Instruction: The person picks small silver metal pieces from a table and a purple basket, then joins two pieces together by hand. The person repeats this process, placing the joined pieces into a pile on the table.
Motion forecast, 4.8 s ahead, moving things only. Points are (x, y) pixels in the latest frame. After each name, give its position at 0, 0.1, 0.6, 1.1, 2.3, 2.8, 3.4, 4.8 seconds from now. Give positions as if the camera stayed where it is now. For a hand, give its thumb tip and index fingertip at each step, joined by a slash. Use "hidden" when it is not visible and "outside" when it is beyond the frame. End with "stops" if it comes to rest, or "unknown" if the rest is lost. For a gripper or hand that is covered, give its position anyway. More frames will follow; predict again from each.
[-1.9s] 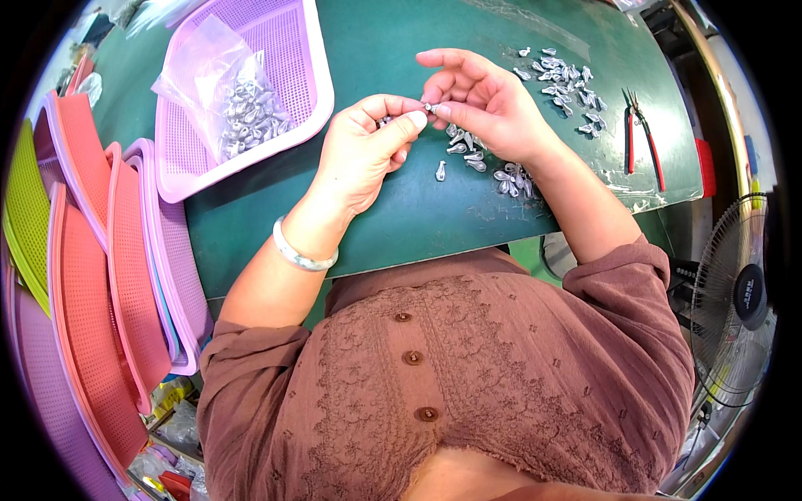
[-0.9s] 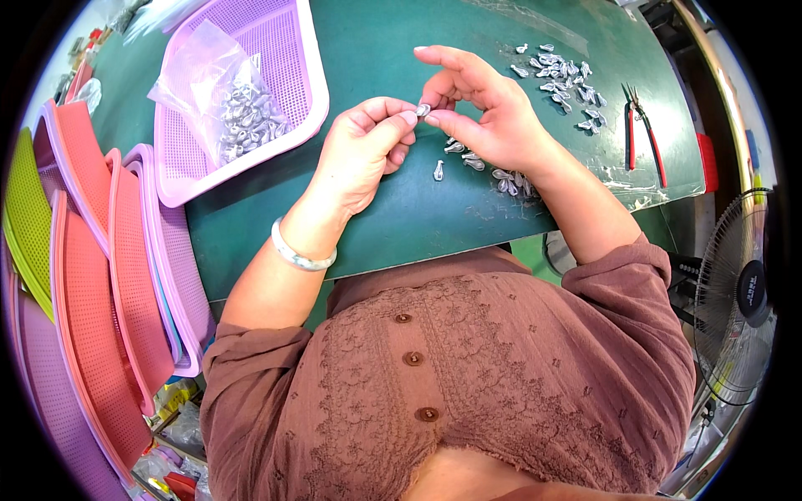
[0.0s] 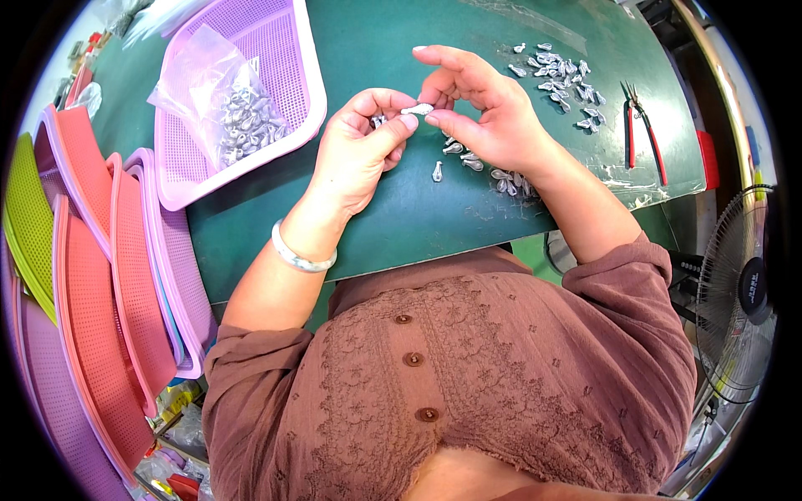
small silver metal clasp: (419, 110) (419, 110) (384, 133) hidden hidden hidden hidden hidden
small silver metal clasp: hidden hidden (440, 126) (424, 119) (421, 120) (422, 115) (421, 116) (414, 113)
handful of silver metal clasps: (377, 121) (378, 121) (382, 139) (389, 155) hidden (377, 121) hidden (386, 148)
left hand: (416, 118)/(413, 108) (413, 117)/(411, 108) (388, 109)/(393, 110) (414, 118)/(413, 119) (408, 110)/(407, 118) (410, 113)/(411, 113) (410, 113)/(411, 122) (403, 111)/(408, 109)
right hand: (433, 116)/(419, 59) (435, 111)/(420, 55) (448, 136)/(421, 88) (440, 120)/(413, 77) (436, 114)/(413, 78) (434, 118)/(414, 74) stops

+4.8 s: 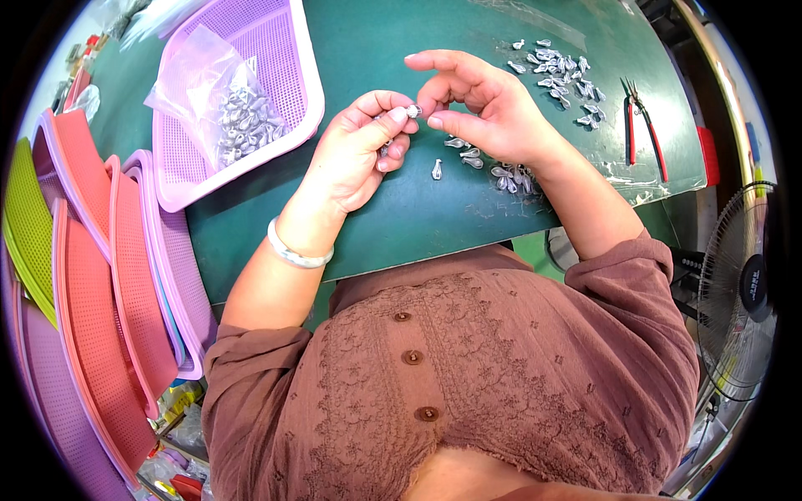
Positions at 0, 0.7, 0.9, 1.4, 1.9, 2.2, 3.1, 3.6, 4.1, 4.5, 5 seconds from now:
small silver metal clasp: (412, 111) (384, 127) hidden hidden hidden hidden hidden hidden hidden hidden hidden
small silver metal clasp: (436, 170) (433, 175) (435, 162) (438, 126) (441, 87) (451, 77) (430, 88) (427, 95) (432, 94) (427, 92) (418, 111)
handful of silver metal clasps: (385, 147) (381, 137) (379, 143) (142, 42) hidden hidden hidden hidden hidden hidden hidden
left hand: (402, 109)/(407, 107) (375, 102)/(388, 110) (384, 98)/(398, 116) (147, 13)/(153, 9) (184, 33)/(187, 37) (378, 62)/(380, 41) (420, 90)/(420, 82) (421, 98)/(422, 81) (417, 97)/(423, 83) (413, 95)/(418, 84) (400, 94)/(414, 89)
right hand: (439, 118)/(412, 67) (444, 179)/(424, 172) (446, 167)/(427, 165) (446, 115)/(433, 115) (450, 87)/(441, 76) (463, 74)/(447, 60) (446, 84)/(427, 64) (446, 97)/(428, 61) (445, 100)/(435, 52) (454, 93)/(441, 42) (482, 103)/(450, 83)

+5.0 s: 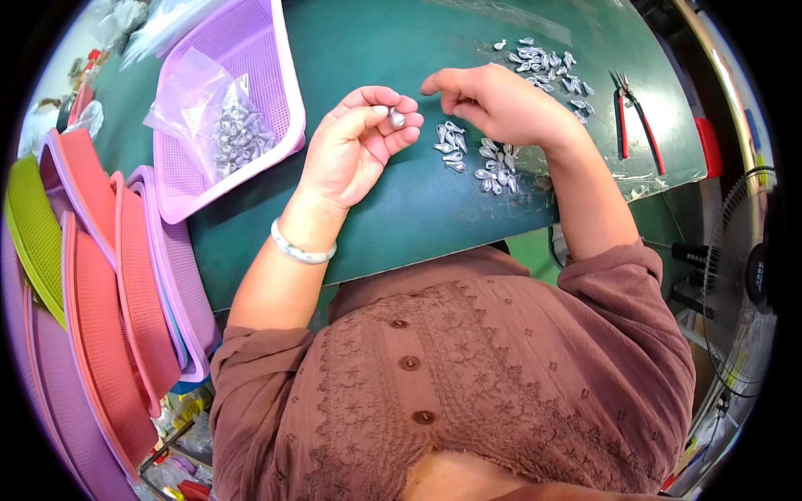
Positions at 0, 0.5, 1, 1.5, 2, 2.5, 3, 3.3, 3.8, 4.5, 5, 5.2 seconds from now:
small silver metal clasp: (397, 119) (381, 143) (390, 153) (388, 149) (386, 151) (388, 149) (385, 150) hidden hidden hidden hidden hidden
small silver metal clasp: hidden (447, 114) (422, 109) (421, 109) (418, 111) (419, 111) (417, 108) (415, 104) (418, 106) (410, 112) (385, 136) hidden
small silver metal clasp: hidden (442, 134) (442, 134) (442, 134) (442, 134) (442, 134) (442, 134) (442, 134) (442, 134) (442, 134) (443, 134) (432, 121)
left hand: (379, 103)/(393, 97) (394, 111)/(406, 112) (410, 114)/(420, 122) (401, 108)/(414, 119) (401, 107)/(410, 119) (402, 108)/(414, 122) (404, 110)/(412, 120) (406, 110)/(409, 114) (408, 115)/(409, 112) (404, 116)/(405, 109) (388, 116)/(399, 106) (395, 116)/(404, 112)
right hand: (464, 106)/(431, 89) (456, 109)/(425, 84) (438, 107)/(410, 78) (432, 113)/(406, 86) (430, 114)/(406, 82) (431, 115)/(406, 79) (431, 111)/(405, 73) unknown

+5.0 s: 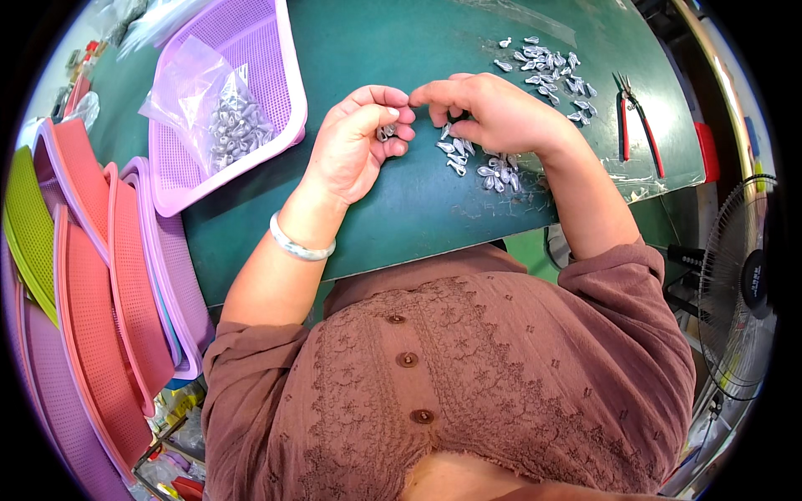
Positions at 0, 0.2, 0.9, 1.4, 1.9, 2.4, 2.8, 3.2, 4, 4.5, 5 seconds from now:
small silver metal clasp: (446, 130) (436, 117) (428, 108) (424, 111) (422, 109) (421, 107) (421, 107) (417, 109) (390, 130) hidden hidden
small silver metal clasp: hidden hidden hidden hidden hidden hidden hidden hidden (445, 137) (437, 125) (429, 112)
left hand: (391, 110)/(402, 100) (398, 110)/(406, 107) (409, 109)/(419, 116) (410, 106)/(414, 119) (408, 106)/(412, 113) unknown
right hand: (458, 122)/(416, 103) (450, 117)/(415, 89) (439, 104)/(409, 73) (435, 105)/(407, 74) (436, 107)/(409, 71) (438, 112)/(410, 68) (437, 108)/(410, 64) (441, 110)/(411, 61) (448, 127)/(423, 108) (450, 126)/(423, 103) (439, 106)/(411, 81)

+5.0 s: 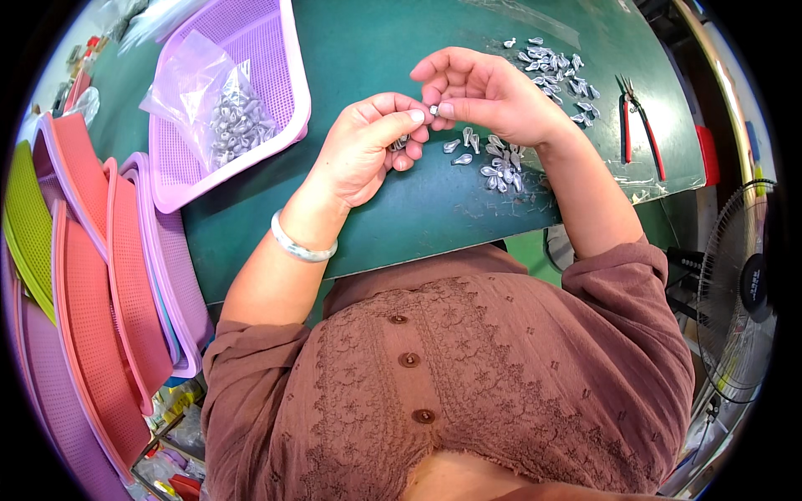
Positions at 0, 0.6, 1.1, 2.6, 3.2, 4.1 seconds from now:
small silver metal clasp: (434, 110) (430, 111) (428, 103) (422, 107) (405, 103) hidden
small silver metal clasp: (451, 147) (451, 147) (451, 147) (451, 147) (451, 147) (437, 97)
left hand: (418, 111)/(426, 117) (417, 105)/(420, 118) (415, 103)/(418, 114) (424, 115)/(420, 107) (407, 107)/(414, 100) (416, 109)/(427, 118)
right hand: (443, 105)/(416, 79) (441, 106)/(417, 77) (441, 101)/(419, 74) (442, 112)/(415, 72) (450, 118)/(424, 91) (446, 89)/(427, 64)

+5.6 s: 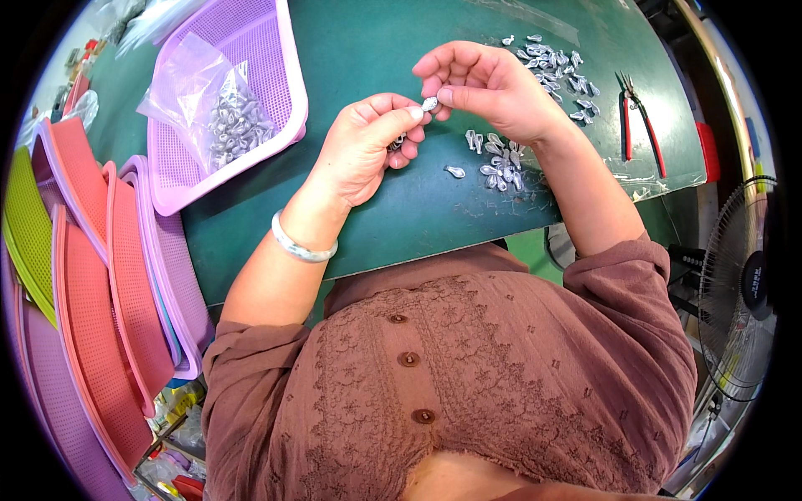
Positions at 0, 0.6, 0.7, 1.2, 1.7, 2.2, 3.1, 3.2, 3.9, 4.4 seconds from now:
left hand: (416, 108)/(422, 117) (420, 111)/(420, 113) (420, 111)/(420, 112) (419, 108)/(415, 105) (419, 107)/(413, 102) (424, 109)/(416, 103) stops
right hand: (440, 96)/(418, 74) (440, 98)/(418, 73) (439, 100)/(419, 72) (439, 109)/(418, 72) (441, 111)/(417, 77) (436, 113)/(411, 80) (437, 113)/(409, 84) (437, 115)/(408, 85) (434, 119)/(406, 86) (435, 111)/(412, 76)

